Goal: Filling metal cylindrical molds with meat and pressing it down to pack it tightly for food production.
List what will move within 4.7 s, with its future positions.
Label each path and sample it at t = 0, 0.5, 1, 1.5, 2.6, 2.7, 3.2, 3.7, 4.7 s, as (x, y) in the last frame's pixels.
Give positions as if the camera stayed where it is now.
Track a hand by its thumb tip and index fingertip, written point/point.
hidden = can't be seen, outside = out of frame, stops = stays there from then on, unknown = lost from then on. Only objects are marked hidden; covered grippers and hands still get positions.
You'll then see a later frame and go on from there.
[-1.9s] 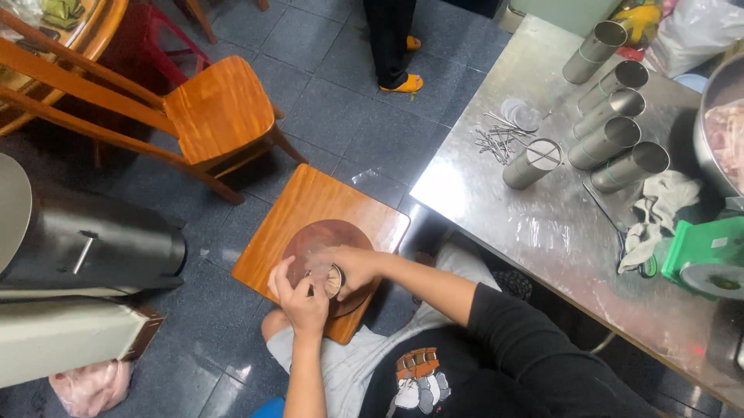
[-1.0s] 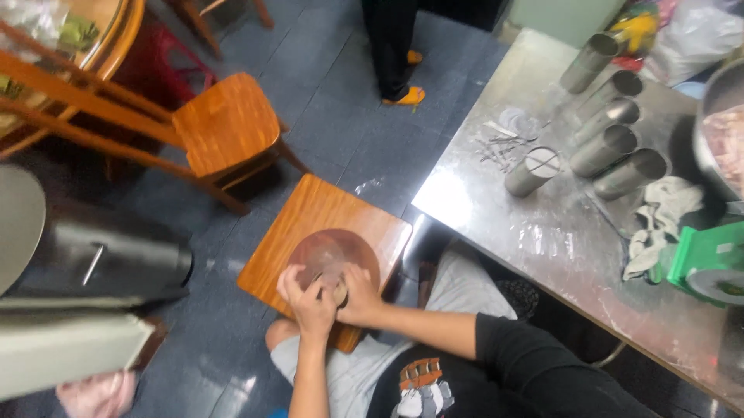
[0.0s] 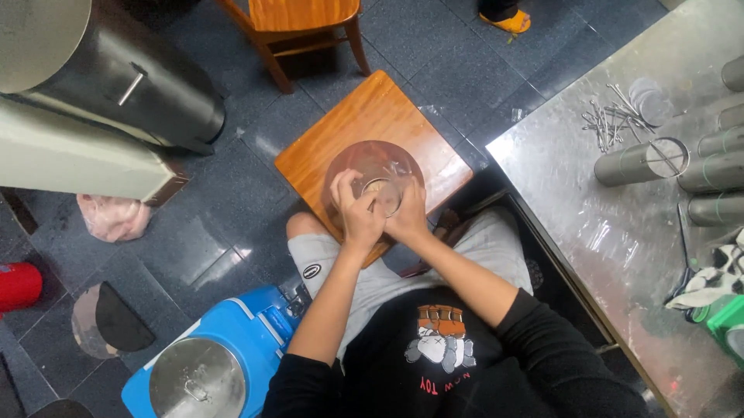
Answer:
clear plastic liner top: (384, 181) (379, 182) (384, 213) (378, 210) (377, 178) (376, 181) (380, 178) (383, 188) (378, 215)
left hand: (377, 199)/(379, 201) (381, 200)/(380, 194) (396, 204)/(365, 180) (393, 209)/(366, 184) (389, 200)/(378, 203) (389, 200)/(379, 204) (381, 200)/(380, 200) (391, 215)/(358, 189) (373, 204)/(364, 180)
right hand: (371, 209)/(394, 183) (383, 202)/(392, 188) (387, 206)/(391, 199) (379, 208)/(382, 203) (403, 177)/(412, 120) (379, 218)/(379, 172) (392, 150)/(392, 151) (366, 203)/(377, 196) (380, 221)/(381, 206)

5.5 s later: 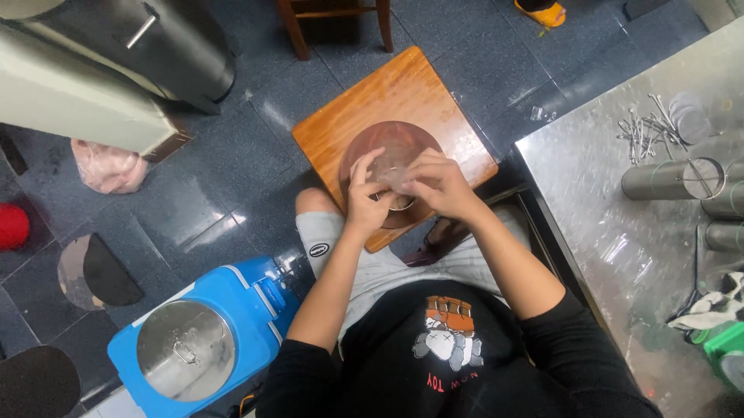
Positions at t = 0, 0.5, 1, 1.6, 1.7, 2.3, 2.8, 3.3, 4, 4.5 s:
clear plastic liner top: (393, 174) (396, 163) (399, 165) (402, 189) (403, 192) (395, 181) (397, 180) (395, 167) (396, 198) (390, 212)
left hand: (402, 190)/(396, 190) (401, 189)/(394, 192) (397, 190)/(394, 188) (399, 190)/(402, 187) (395, 189)/(402, 193) (394, 191)/(399, 195) (393, 193)/(396, 196) (403, 190)/(398, 195) (411, 208)/(411, 209) (408, 192)/(384, 171)
right hand: (397, 185)/(399, 186) (412, 183)/(417, 168) (395, 189)/(401, 181) (405, 195)/(403, 198) (404, 199)/(403, 197) (400, 201)/(407, 194) (392, 186)/(413, 190) (397, 203)/(412, 190) (404, 195)/(407, 194) (400, 191)/(404, 194)

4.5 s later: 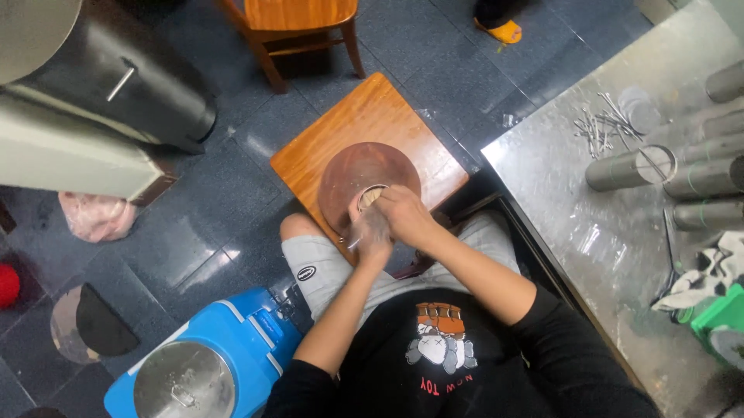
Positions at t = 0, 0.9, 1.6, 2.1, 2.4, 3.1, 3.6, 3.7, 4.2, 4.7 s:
clear plastic liner top: (369, 229) (367, 236) (375, 226) (369, 223) (372, 211) (368, 215) (369, 211) (375, 201) (373, 180) (386, 182)
left hand: (384, 208)/(360, 190) (391, 215)/(368, 192) (382, 211)/(385, 183) (396, 215)/(372, 186) (380, 233)/(375, 166) (383, 222)/(375, 178) (386, 221)/(373, 179) (390, 227)/(367, 169) (379, 196)/(379, 188) (385, 197)/(377, 196)
right hand: (375, 208)/(379, 210) (368, 213)/(378, 218) (376, 201)/(381, 208) (376, 200)/(381, 204) (375, 195)/(384, 198) (373, 200)/(380, 199) (369, 197)/(378, 201) (370, 197)/(377, 200) (365, 189)/(368, 186) (385, 216)/(390, 151)

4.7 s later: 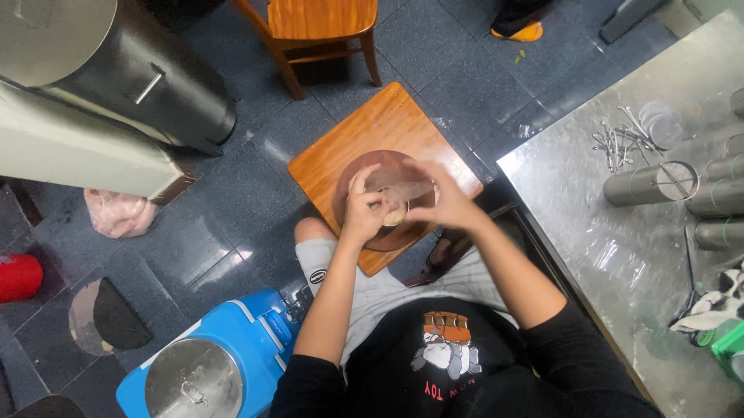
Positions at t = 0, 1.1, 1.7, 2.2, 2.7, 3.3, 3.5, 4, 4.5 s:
clear plastic liner top: (401, 189) (380, 187) (394, 178) (383, 187) (383, 185) (385, 191) (389, 199) (389, 192) (383, 185)
left hand: (399, 204)/(392, 202) (392, 203)/(391, 200) (397, 197)/(395, 200) (390, 199)/(390, 199) (392, 196)/(385, 199) (393, 203)/(390, 203) (386, 196)/(385, 204) stops
right hand: (399, 222)/(407, 159) (387, 187)/(388, 182) (386, 173)/(382, 151) (389, 199)/(394, 177) (396, 241)/(386, 180) (372, 238)/(398, 168) (370, 229)/(385, 186) (373, 218)/(395, 175) (387, 233)/(399, 187)

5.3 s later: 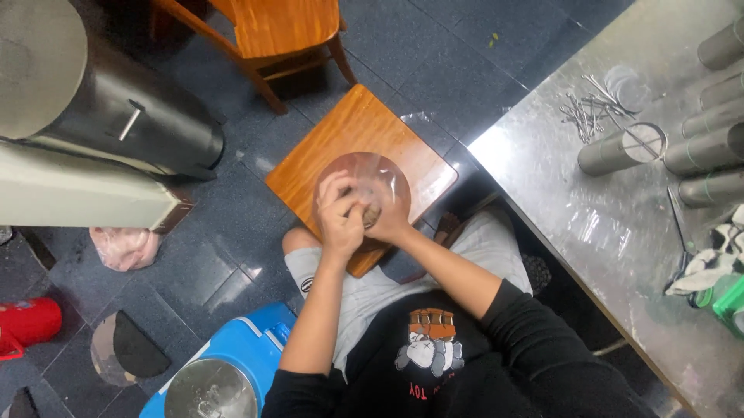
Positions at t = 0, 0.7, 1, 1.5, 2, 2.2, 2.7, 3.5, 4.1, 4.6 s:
meat-filled metal cylinder mold: (365, 209) (363, 200) (362, 202) (353, 206) (358, 211) (359, 214) (362, 207) (373, 215) (376, 209) (380, 214)
black and green scissors: (680, 237) (680, 237) (680, 237) (680, 237) (680, 237) (680, 237) (680, 237) (680, 237) (684, 242) (685, 253)
clear plastic liner top: (374, 185) (354, 173) (361, 188) (354, 191) (346, 212) (346, 214) (353, 189) (352, 188) (364, 176) (374, 185)
left hand: (368, 195)/(368, 202) (359, 191)/(359, 193) (359, 202)/(355, 198) (351, 213)/(340, 196) (377, 216)/(348, 193) (381, 230)/(364, 195) (355, 204)/(360, 208) (358, 206)/(357, 206) (359, 200)/(358, 208) (365, 207)/(362, 204)
right hand: (347, 227)/(360, 183) (350, 224)/(368, 178) (352, 240)/(356, 181) (357, 204)/(358, 201) (363, 207)/(367, 210) (363, 210)/(370, 211) (356, 192)/(353, 191) (383, 144)/(377, 142) (697, 286)/(695, 277) (692, 290)/(702, 279)

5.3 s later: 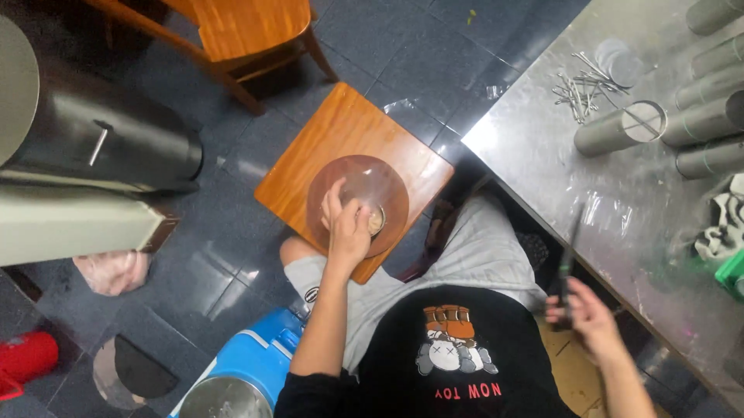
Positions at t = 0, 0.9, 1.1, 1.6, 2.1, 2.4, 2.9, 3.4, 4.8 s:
black and green scissors: (567, 261) (411, 200) (413, 199) (410, 200) (411, 202) (419, 207) (419, 204) (417, 205) (466, 258)
left hand: (366, 209)/(365, 219) (381, 206)/(364, 209) (375, 202)/(368, 205) (377, 204)/(370, 210) (375, 202)/(373, 205) (364, 221)/(354, 184) (370, 211)/(387, 187) (373, 187)/(377, 187) (566, 194)/(580, 185)
right hand: (572, 301)/(566, 280) (421, 238)/(412, 196) (435, 237)/(420, 196) (432, 230)/(416, 198) (435, 232)/(423, 205) (444, 233)/(428, 208) (446, 227)/(432, 203) (440, 232)/(429, 206) (466, 278)/(464, 251)

